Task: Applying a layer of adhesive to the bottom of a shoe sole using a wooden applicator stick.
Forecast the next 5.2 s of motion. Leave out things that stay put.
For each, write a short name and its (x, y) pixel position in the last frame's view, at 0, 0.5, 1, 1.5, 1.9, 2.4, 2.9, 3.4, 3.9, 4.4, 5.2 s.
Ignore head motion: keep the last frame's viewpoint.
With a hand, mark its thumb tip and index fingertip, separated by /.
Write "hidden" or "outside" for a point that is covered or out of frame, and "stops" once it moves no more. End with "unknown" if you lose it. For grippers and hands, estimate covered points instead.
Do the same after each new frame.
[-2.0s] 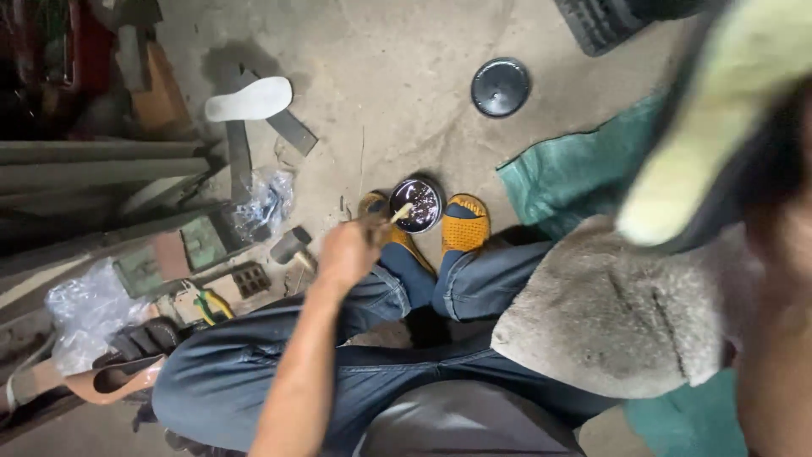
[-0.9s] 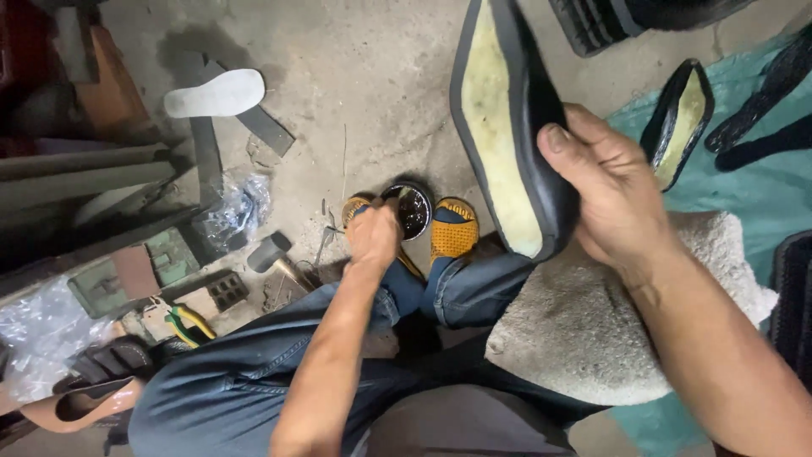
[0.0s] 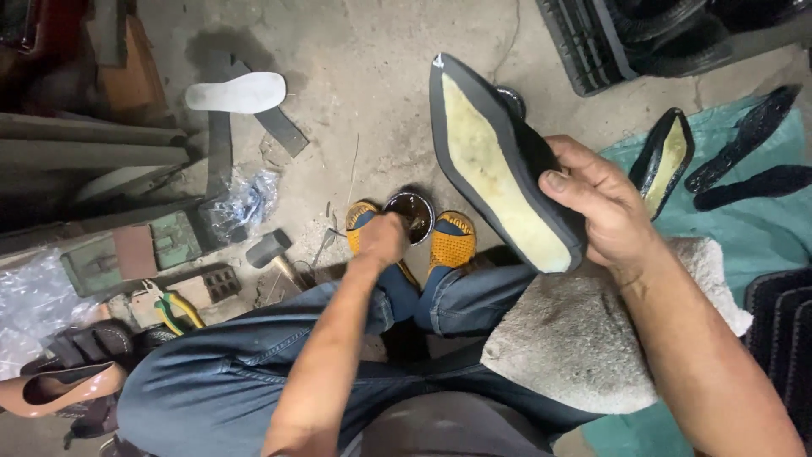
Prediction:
black pointed shoe with pale yellow underside: (504, 168) (510, 169) (519, 226) (518, 241) (519, 239) (519, 238) (519, 226) (504, 200) (513, 172) (528, 170) (556, 145)
cream brush-like glue applicator stick: (406, 227) (341, 262) (370, 229) (351, 226) (456, 316) (404, 236) (407, 222) (444, 214) (471, 174) (492, 174) (515, 218)
left hand: (400, 238)/(401, 240) (302, 274)/(323, 275) (351, 256)/(352, 242) (337, 259)/(337, 239) (438, 350)/(448, 319) (391, 271)/(395, 243) (394, 256)/(395, 226) (421, 261)/(429, 228) (454, 216)/(457, 182) (467, 212)/(477, 183) (484, 239)/(500, 231)
right hand: (547, 179)/(525, 152) (539, 170)/(523, 144) (575, 221)/(530, 202) (573, 248)/(539, 230) (572, 253)/(534, 234) (568, 250)/(537, 233) (579, 243)/(531, 210) (566, 198)/(531, 161) (574, 176)/(555, 137) (591, 164)/(557, 130) (616, 147)/(584, 110)

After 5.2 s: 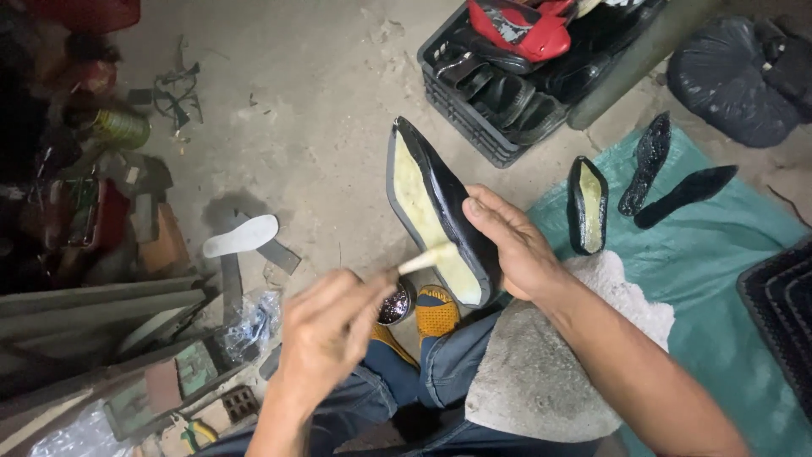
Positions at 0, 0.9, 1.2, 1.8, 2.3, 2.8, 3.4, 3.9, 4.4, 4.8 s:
black pointed shoe with pale yellow underside: (440, 215) (455, 201) (455, 201) (447, 209) (436, 213) (429, 223) (428, 248) (435, 267) (432, 239) (453, 204)
cream brush-like glue applicator stick: (401, 269) (430, 277) (427, 301) (437, 281) (433, 330) (429, 307) (391, 288) (320, 256) (333, 252) (458, 316)
left hand: (383, 289)/(392, 280) (412, 298)/(419, 285) (406, 323)/(415, 315) (403, 295)/(428, 293) (417, 349)/(418, 332) (413, 326)/(421, 309) (376, 309)/(381, 294) (308, 270)/(321, 261) (321, 267)/(323, 257) (440, 337)/(451, 327)
right hand: (470, 206)/(458, 187) (484, 191)/(480, 172) (487, 186)/(487, 172) (478, 195)/(473, 176) (469, 205)/(445, 187) (463, 228)/(444, 202) (466, 246)/(429, 229) (473, 261)/(438, 252) (470, 235)/(433, 210) (483, 195)/(477, 176)

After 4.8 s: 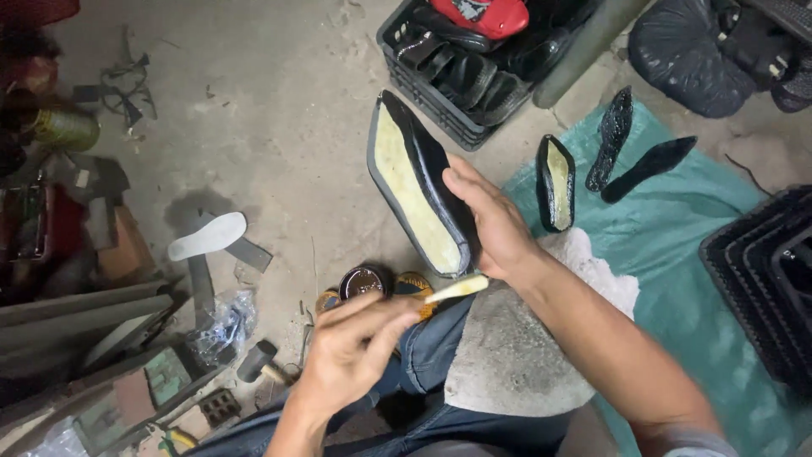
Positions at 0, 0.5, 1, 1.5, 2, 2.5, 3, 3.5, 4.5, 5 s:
black pointed shoe with pale yellow underside: (421, 187) (426, 183) (427, 173) (427, 181) (435, 172) (443, 161) (433, 176) (435, 175) (449, 165) (429, 172)
cream brush-like glue applicator stick: (429, 298) (428, 288) (423, 277) (395, 244) (397, 235) (443, 307) (378, 230) (372, 224) (448, 290) (406, 264)
left hand: (412, 321)/(423, 310) (407, 312)/(419, 296) (386, 303)/(411, 303) (382, 268)/(395, 262) (346, 273)/(381, 247) (421, 327)/(433, 309) (367, 252)/(377, 245) (364, 242)/(373, 235) (423, 311)/(445, 308) (396, 276)/(405, 271)
right hand: (450, 175)/(444, 157) (456, 167)/(440, 145) (466, 167)/(437, 140) (469, 175)/(444, 142) (473, 167)/(438, 141) (483, 167)/(451, 146) (471, 174)/(441, 143) (471, 171)/(442, 139) (481, 149)/(471, 125) (460, 168)/(445, 133)

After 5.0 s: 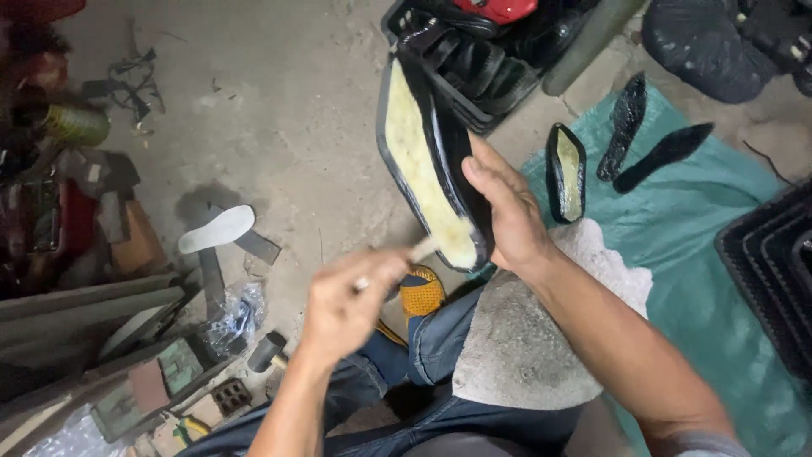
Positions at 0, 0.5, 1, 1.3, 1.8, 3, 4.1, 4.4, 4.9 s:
black pointed shoe with pale yellow underside: (434, 163) (425, 171) (420, 186) (408, 210) (444, 166) (427, 179) (435, 166) (446, 163) (427, 169)
cream brush-like glue applicator stick: (411, 256) (405, 242) (426, 291) (342, 220) (397, 253) (422, 263) (417, 250) (339, 278) (362, 290)
left hand: (402, 268)/(410, 264) (375, 268)/(401, 259) (411, 316)/(418, 300) (331, 248)/(344, 235) (392, 279)/(389, 263) (392, 267)/(414, 264) (404, 281)/(410, 260) (331, 289)/(335, 288) (358, 296)/(362, 308)
right hand: (465, 157)/(449, 122) (452, 167)/(431, 139) (455, 177)/(424, 154) (435, 192)/(408, 171) (473, 158)/(451, 132) (463, 171)/(439, 144) (459, 166)/(440, 133) (475, 153)/(465, 133) (456, 172)/(436, 149)

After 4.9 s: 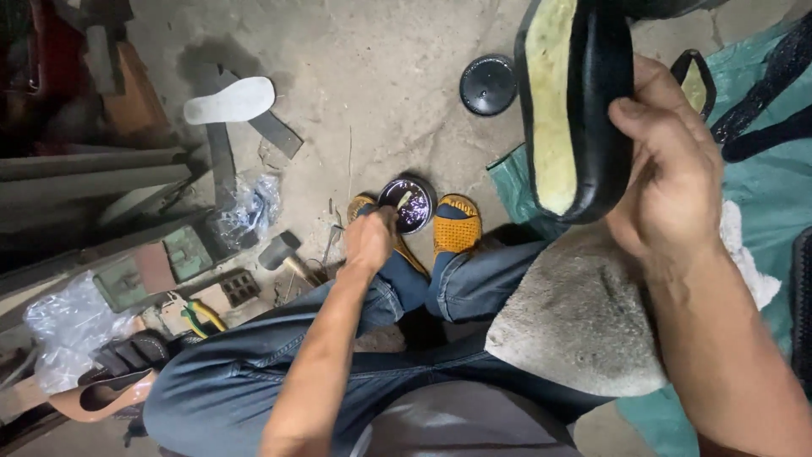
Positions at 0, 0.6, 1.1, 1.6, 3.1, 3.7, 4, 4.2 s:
black pointed shoe with pale yellow underside: (571, 95) (541, 95) (521, 108) (513, 104) (532, 118) (538, 107) (531, 110) (524, 124)
cream brush-like glue applicator stick: (395, 211) (399, 212) (391, 205) (408, 215) (488, 239) (483, 216) (456, 174) (448, 177)
left hand: (389, 217)/(392, 231) (382, 234)/(393, 244) (373, 240)/(386, 244) (405, 235)/(409, 226) (469, 266)/(480, 243) (468, 230)/(476, 219) (429, 190)/(440, 176) (424, 192)/(437, 180)
right hand: (623, 113)/(594, 66) (579, 112)/(569, 64) (566, 130)/(548, 104) (587, 116)/(553, 89) (608, 117)/(576, 115) (604, 109)/(573, 92) (580, 186)/(555, 74) (573, 161)/(547, 80)

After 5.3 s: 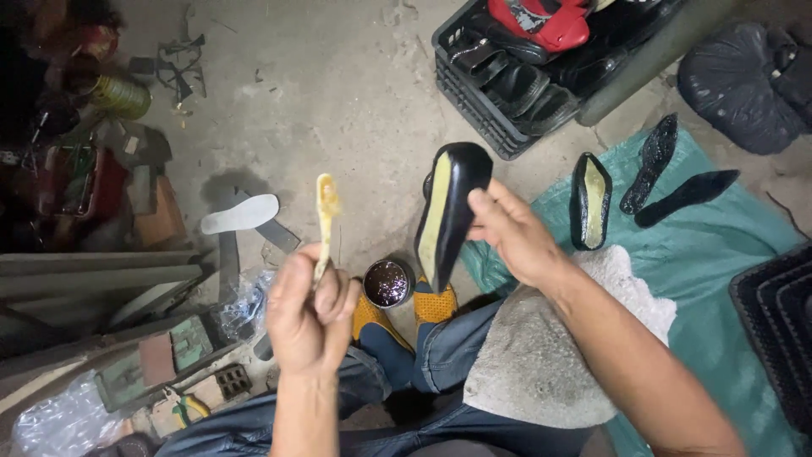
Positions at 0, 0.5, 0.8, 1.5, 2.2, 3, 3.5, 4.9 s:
black pointed shoe with pale yellow underside: (450, 213) (463, 244) (462, 240) (465, 237) (470, 227) (485, 217) (464, 241) (499, 194)
cream brush-like glue applicator stick: (325, 236) (393, 263) (389, 233) (429, 250) (424, 223) (424, 263) (360, 203) (363, 297)
left hand: (299, 260)/(325, 240) (383, 281)/(384, 264) (384, 249)/(386, 233) (419, 274)/(428, 264) (419, 241)/(427, 229) (412, 282)/(415, 267) (352, 226)/(364, 213) (351, 304)/(365, 306)
right hand: (466, 194)/(456, 174) (483, 187)/(472, 181) (477, 202)/(464, 199) (482, 189)/(466, 186) (497, 184)/(477, 183) (504, 177)/(481, 189) (481, 209)/(460, 198) (521, 165)/(520, 172)

